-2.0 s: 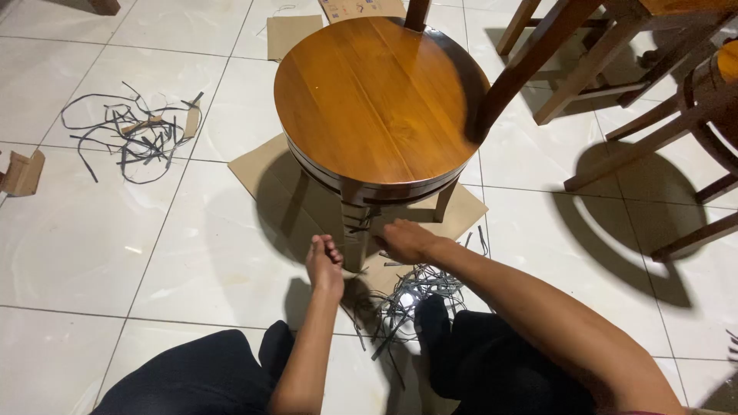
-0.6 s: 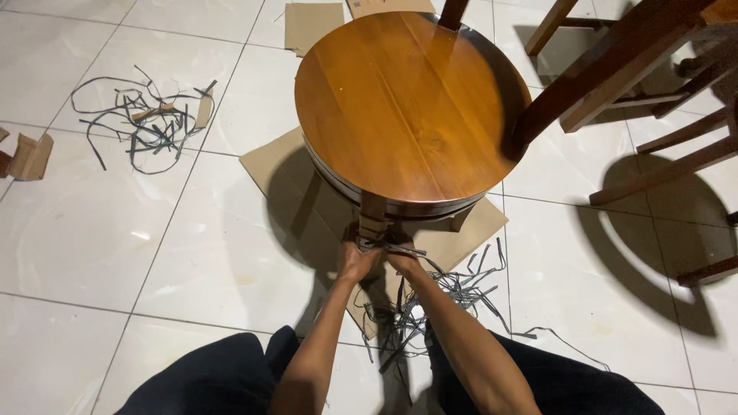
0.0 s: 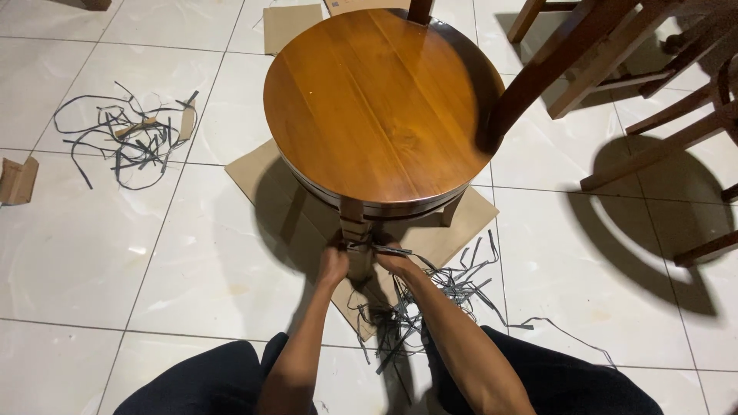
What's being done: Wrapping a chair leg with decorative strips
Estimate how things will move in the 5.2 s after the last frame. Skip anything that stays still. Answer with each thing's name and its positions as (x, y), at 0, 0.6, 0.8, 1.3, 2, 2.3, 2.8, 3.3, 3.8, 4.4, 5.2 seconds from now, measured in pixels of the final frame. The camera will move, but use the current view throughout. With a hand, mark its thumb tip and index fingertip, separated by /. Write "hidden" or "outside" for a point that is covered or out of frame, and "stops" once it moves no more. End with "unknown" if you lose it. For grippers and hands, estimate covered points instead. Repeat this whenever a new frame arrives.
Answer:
left hand: (346, 244)/(351, 246) (338, 250)/(339, 257) (345, 247)/(349, 252) (342, 247)/(349, 247) (351, 250)/(358, 248) (360, 245)/(363, 245) (358, 247)/(359, 245) (354, 241)/(356, 241) (359, 240)/(364, 242) (370, 253)/(366, 255) (367, 252)/(363, 258)
right hand: (376, 250)/(376, 260) (379, 256)/(380, 262) (372, 243)/(369, 253) (360, 257)/(352, 262) (359, 257)/(354, 263) (353, 264)/(348, 272) (362, 253)/(364, 263) (365, 256)/(365, 271) (379, 258)/(375, 274) (379, 243)/(371, 260) (365, 258)/(358, 259)

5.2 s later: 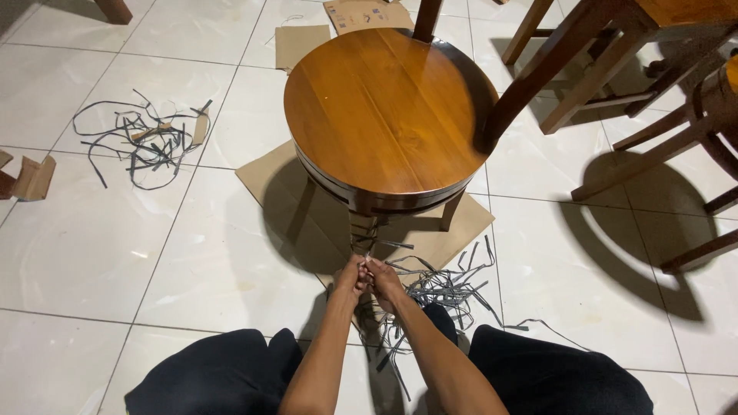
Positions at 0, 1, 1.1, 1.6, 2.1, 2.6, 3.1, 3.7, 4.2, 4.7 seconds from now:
left hand: (369, 253)/(365, 259) (363, 259)/(362, 266) (363, 260)/(360, 268) (363, 261)/(362, 267) (356, 252)/(365, 266) (357, 255)/(359, 261) (352, 256)/(356, 274) (364, 257)/(363, 261) stops
right hand: (366, 259)/(360, 260) (365, 256)/(360, 258) (365, 254)/(361, 257) (376, 251)/(372, 254) (374, 251)/(368, 256) (384, 247)/(380, 248) (378, 240)/(376, 246) (389, 247)/(386, 234) (386, 234)/(382, 227) (383, 248)/(380, 251)

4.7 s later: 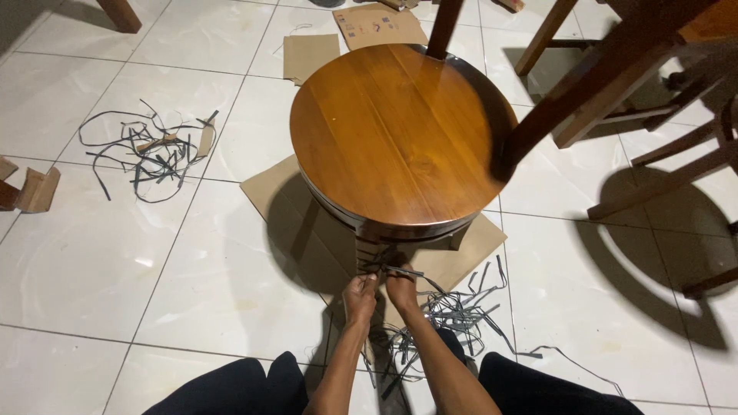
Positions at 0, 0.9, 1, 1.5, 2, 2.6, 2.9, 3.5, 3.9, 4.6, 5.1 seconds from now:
right hand: (392, 270)/(389, 272) (383, 279)/(383, 281) (383, 278)/(382, 284) (380, 282)/(379, 289) (382, 269)/(381, 274) (383, 277)/(386, 279) (383, 279)/(384, 278) (382, 270)/(383, 272) stops

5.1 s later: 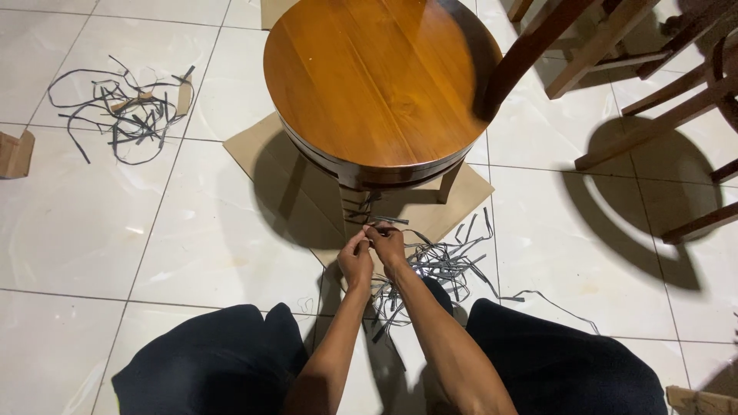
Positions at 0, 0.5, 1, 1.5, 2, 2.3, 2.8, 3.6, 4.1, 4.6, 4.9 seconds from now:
left hand: (360, 241)/(360, 233) (358, 240)/(360, 233) (364, 236)/(364, 233) (357, 232)/(357, 228) (358, 224)/(357, 228) (361, 232)/(359, 233) (356, 235)/(356, 232) (351, 236)/(360, 235) (337, 231)/(331, 246) (335, 228)/(336, 233) (348, 229)/(348, 228)
right hand: (365, 227)/(366, 229) (366, 229)/(366, 233) (365, 225)/(368, 228) (362, 227)/(363, 229) (366, 227)/(364, 231) (386, 229)/(386, 227) (360, 232)/(363, 230) (368, 226)/(364, 235) (378, 219)/(382, 224) (377, 217)/(376, 226) (377, 230)/(378, 230)

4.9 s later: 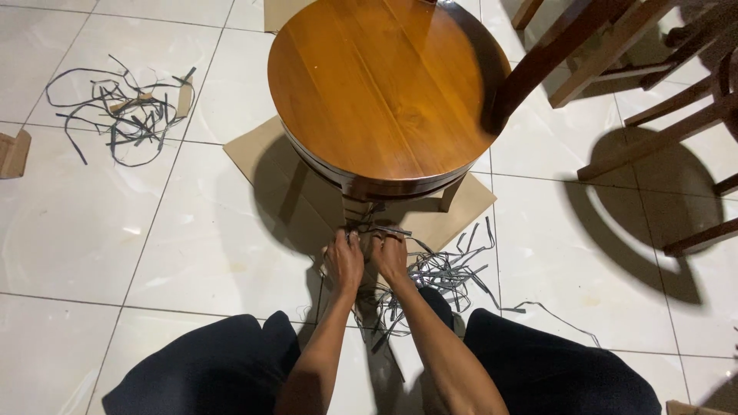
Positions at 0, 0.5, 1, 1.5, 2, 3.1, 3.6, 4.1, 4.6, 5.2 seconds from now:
black tying strip: (363, 231) (364, 232) (364, 234) (362, 238) (363, 246) (365, 241) (364, 236) stops
right hand: (377, 237)/(379, 236) (374, 238)/(376, 247) (373, 237)/(375, 249) (368, 245)/(365, 251) (373, 247)/(395, 244) (371, 248)/(370, 238) (372, 251)/(368, 244) (372, 249)/(369, 248) (374, 242)/(372, 231) (364, 239)/(365, 231)

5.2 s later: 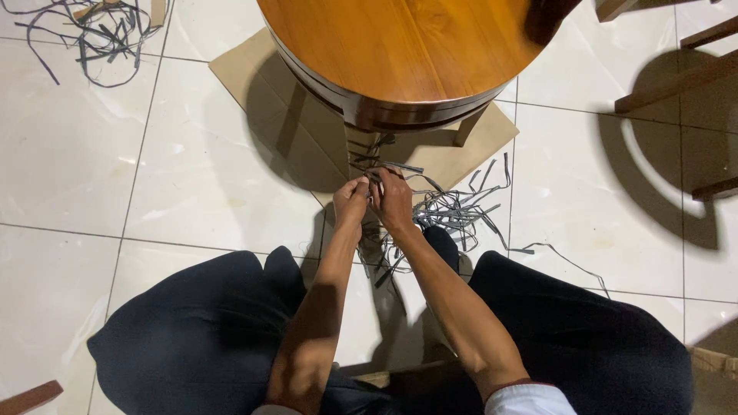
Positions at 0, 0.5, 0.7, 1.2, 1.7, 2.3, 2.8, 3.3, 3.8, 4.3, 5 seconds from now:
left hand: (366, 180)/(366, 181) (364, 179)/(366, 183) (364, 179)/(365, 182) (364, 178)/(366, 188) (362, 177)/(363, 182) (355, 178)/(364, 177) (362, 177)/(361, 173) (365, 182)/(365, 179) (362, 179)/(364, 178) (355, 171)/(352, 170) (354, 176)/(350, 175)
right hand: (371, 181)/(373, 172) (370, 173)/(370, 176) (367, 174)/(370, 174) (369, 174)/(369, 174) (372, 182)/(370, 179) (372, 172)/(367, 181) (377, 168)/(371, 188) (379, 171)/(374, 193) (389, 173)/(386, 178) (395, 167)/(386, 171) (398, 176)/(394, 177)

